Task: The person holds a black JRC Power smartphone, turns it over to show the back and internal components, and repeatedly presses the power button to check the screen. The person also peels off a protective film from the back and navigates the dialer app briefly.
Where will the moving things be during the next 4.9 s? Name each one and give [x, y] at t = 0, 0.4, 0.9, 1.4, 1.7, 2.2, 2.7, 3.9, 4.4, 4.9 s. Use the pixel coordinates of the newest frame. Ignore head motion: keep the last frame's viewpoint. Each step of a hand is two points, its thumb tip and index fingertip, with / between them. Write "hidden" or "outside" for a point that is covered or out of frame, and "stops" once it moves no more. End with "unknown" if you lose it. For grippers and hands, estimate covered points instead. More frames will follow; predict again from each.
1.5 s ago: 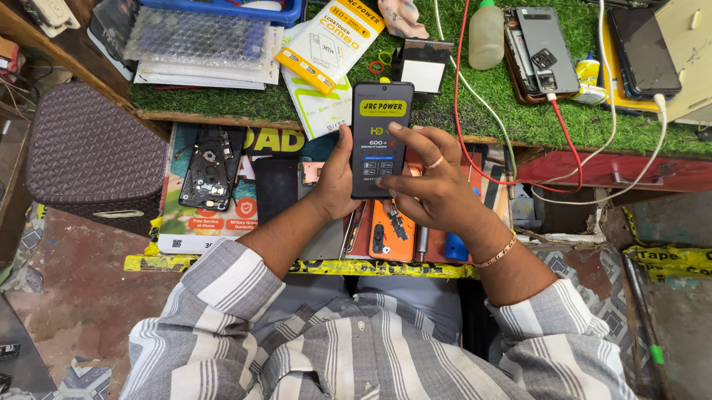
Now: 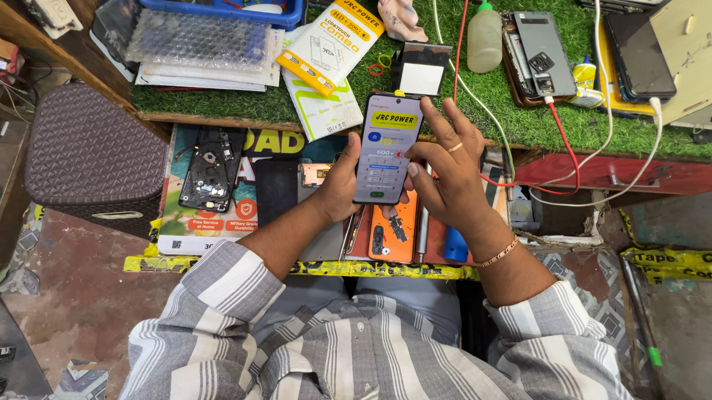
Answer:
left hand: [346, 133]/[406, 146] [345, 132]/[402, 141] [344, 132]/[398, 135] [340, 129]/[397, 132] [341, 129]/[394, 130] [339, 128]/[398, 136] [340, 128]/[399, 135] [340, 130]/[397, 135] [343, 129]/[394, 129] [338, 127]/[398, 133]
right hand: [413, 165]/[413, 158] [412, 168]/[411, 162] [385, 189]/[372, 165] [385, 186]/[393, 167] [378, 191]/[394, 164] [396, 170]/[406, 147] [395, 175]/[397, 161] [395, 173]/[398, 151] [376, 195]/[368, 161] [379, 191]/[390, 144]

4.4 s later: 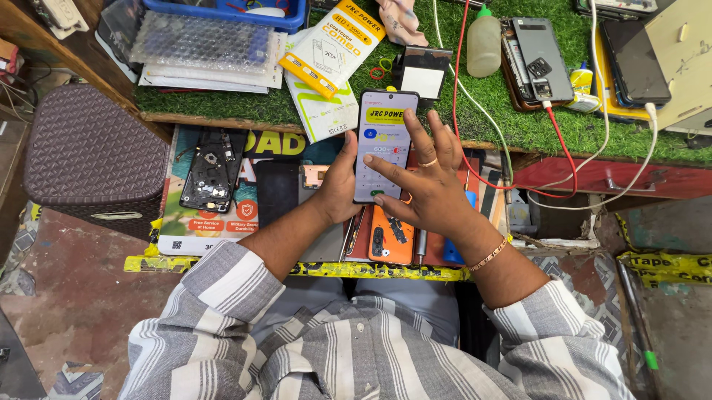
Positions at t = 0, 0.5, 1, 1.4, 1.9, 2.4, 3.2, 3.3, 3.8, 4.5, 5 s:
left hand: [344, 131]/[395, 131] [340, 129]/[399, 135] [340, 128]/[401, 134] [340, 128]/[402, 134] [337, 128]/[400, 134] [337, 128]/[402, 135] [349, 136]/[407, 145] [349, 136]/[406, 144] [349, 134]/[407, 150] [356, 136]/[407, 152] [343, 127]/[405, 138]
right hand: [376, 196]/[369, 163] [380, 192]/[391, 146] [385, 183]/[406, 131] [386, 185]/[429, 113] [380, 199]/[421, 113] [380, 199]/[420, 114] [387, 184]/[433, 107] [391, 181]/[426, 114] [400, 167]/[421, 117] [402, 165]/[423, 120] [383, 187]/[412, 135]

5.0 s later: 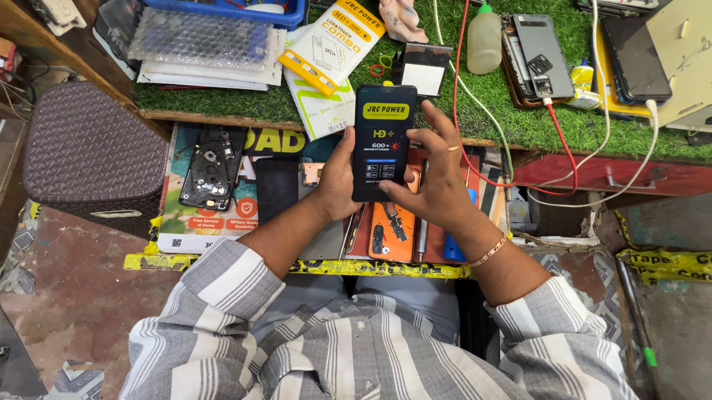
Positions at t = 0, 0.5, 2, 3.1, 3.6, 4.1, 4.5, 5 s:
left hand: [343, 125]/[406, 135] [343, 124]/[405, 134] [336, 126]/[403, 137] [339, 131]/[398, 135] [340, 130]/[398, 134] [356, 145]/[396, 149] [350, 141]/[392, 142] [349, 139]/[393, 145]
right hand: [383, 185]/[412, 132] [386, 181]/[430, 109] [386, 189]/[415, 108] [387, 167]/[400, 114] [382, 178]/[398, 120] [387, 152]/[391, 135] [386, 158]/[393, 136] [393, 158]/[392, 133]

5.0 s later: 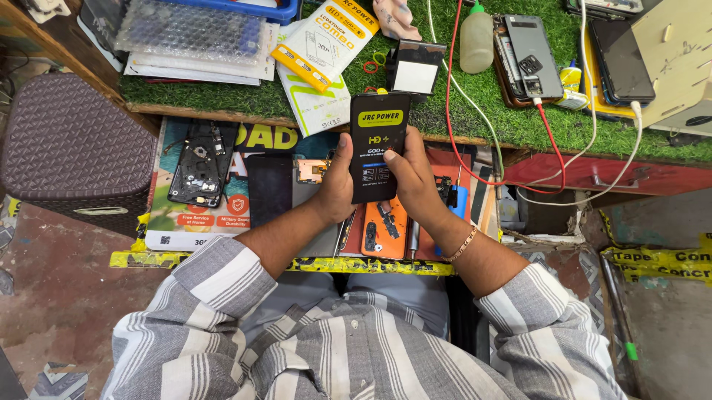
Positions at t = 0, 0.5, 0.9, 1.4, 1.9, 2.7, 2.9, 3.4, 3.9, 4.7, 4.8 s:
left hand: [342, 136]/[386, 142] [338, 132]/[388, 139] [337, 131]/[388, 131] [334, 126]/[386, 130] [334, 127]/[387, 131] [336, 129]/[389, 139] [339, 128]/[390, 137] [343, 123]/[402, 140] [344, 124]/[408, 146] [344, 121]/[412, 143] [344, 120]/[413, 141]
right hand: [386, 155]/[386, 130] [384, 162]/[386, 121] [377, 174]/[388, 117] [393, 182]/[387, 117] [390, 181]/[387, 116] [387, 173]/[387, 125] stops

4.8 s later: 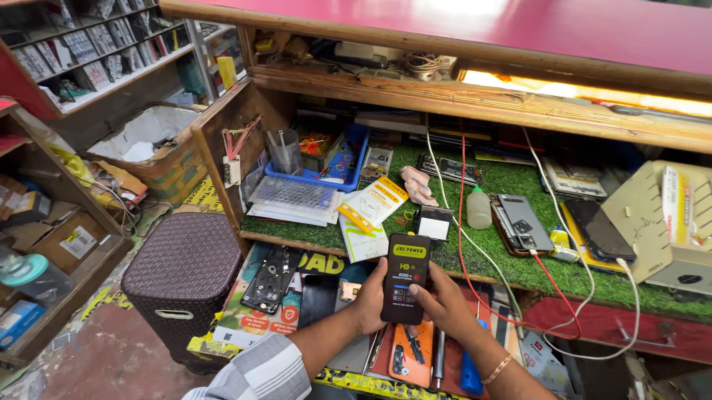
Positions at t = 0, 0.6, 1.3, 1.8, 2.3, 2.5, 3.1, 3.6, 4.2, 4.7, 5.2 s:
right hand: [412, 288]/[412, 263] [425, 268]/[412, 280] [429, 269]/[412, 273] [429, 269]/[412, 272] [426, 266]/[409, 276] [426, 267]/[409, 274] [562, 388]/[501, 359] outside [414, 265]/[424, 267] [436, 257]/[431, 265] [435, 260]/[428, 263]

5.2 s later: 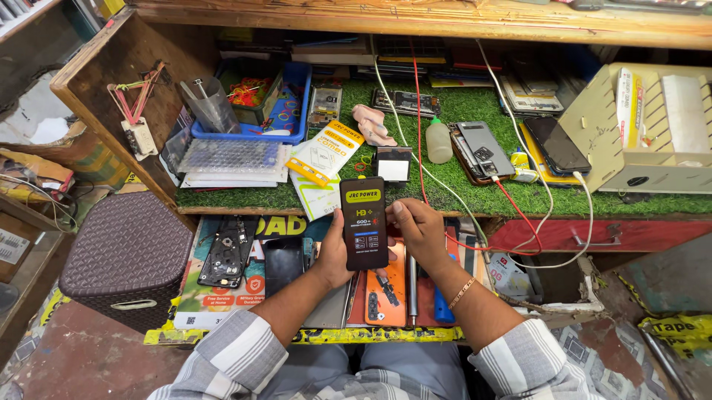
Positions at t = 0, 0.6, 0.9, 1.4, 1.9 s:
right hand: [397, 204]/[390, 209] [397, 204]/[389, 210] [396, 208]/[394, 204] [380, 223]/[385, 203] [372, 232]/[381, 191]

